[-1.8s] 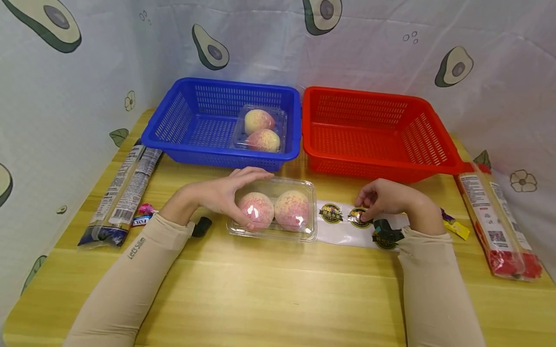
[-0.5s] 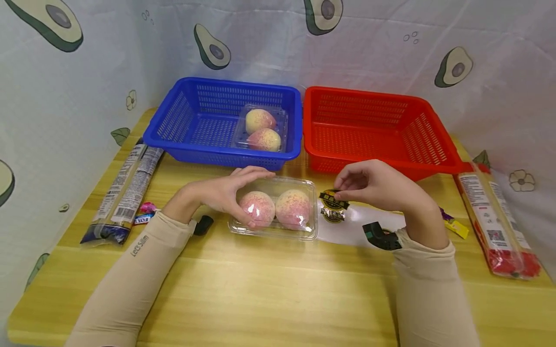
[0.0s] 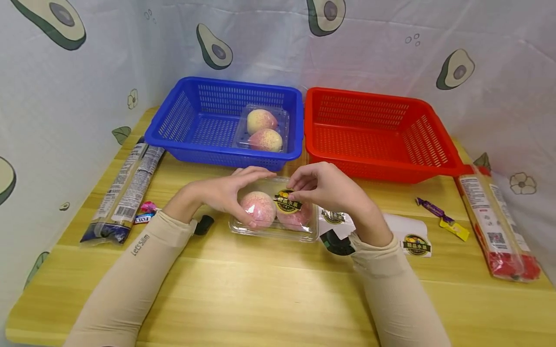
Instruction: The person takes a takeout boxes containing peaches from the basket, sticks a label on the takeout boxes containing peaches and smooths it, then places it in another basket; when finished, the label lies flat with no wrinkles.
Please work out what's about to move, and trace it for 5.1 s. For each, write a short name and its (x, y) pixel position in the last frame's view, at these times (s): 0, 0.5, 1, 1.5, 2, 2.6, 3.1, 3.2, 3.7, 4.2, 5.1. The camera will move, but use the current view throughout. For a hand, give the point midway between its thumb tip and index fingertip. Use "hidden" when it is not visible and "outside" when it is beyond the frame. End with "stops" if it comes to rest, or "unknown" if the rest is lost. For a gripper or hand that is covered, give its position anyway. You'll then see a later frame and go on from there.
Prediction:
clear takeout box of peaches: (274, 208) (273, 208) (273, 208) (275, 209) (275, 208) (275, 207) (275, 209) (274, 209) (276, 212) (337, 128) (337, 128)
round black and gold label: (288, 201) (286, 201) (284, 202) (286, 201) (287, 200) (287, 201) (285, 204) (284, 205) (286, 203) (356, 114) (340, 125)
left hand: (275, 201) (275, 201) (275, 200) (276, 201) (273, 196) (230, 136) (180, 119) (181, 120) unknown
right hand: (301, 197) (297, 197) (293, 203) (302, 203) (311, 196) (311, 196) (310, 198) (309, 197) (313, 191) (385, 111) (365, 134)

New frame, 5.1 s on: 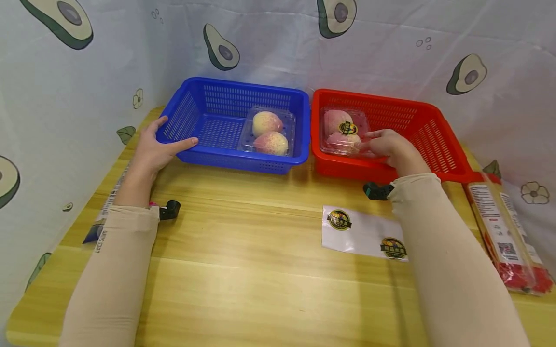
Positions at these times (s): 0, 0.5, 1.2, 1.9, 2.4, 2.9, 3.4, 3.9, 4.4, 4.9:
clear takeout box of peaches: (268, 132) (268, 132) (268, 132) (268, 132) (271, 132) (268, 128) (270, 97) (282, 197) (279, 225) (280, 219)
right hand: (373, 138) (373, 140) (356, 160) stops

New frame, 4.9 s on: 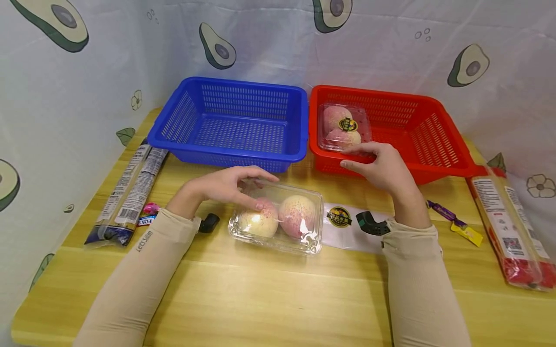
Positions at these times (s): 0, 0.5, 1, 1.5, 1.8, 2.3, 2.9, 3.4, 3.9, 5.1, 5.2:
round black and gold label: (339, 217) (339, 217) (338, 217) (339, 215) (344, 213) (336, 193) (296, 204) stops
left hand: (279, 195) (279, 201) (279, 200) (281, 199) (281, 199) (281, 199) (281, 199) (281, 199) (281, 198) (183, 112) (182, 115)
right hand: (355, 157) (352, 178) (349, 215) (354, 215) (356, 211) (346, 191) (307, 201) (300, 206) (308, 205) (317, 203) (317, 203)

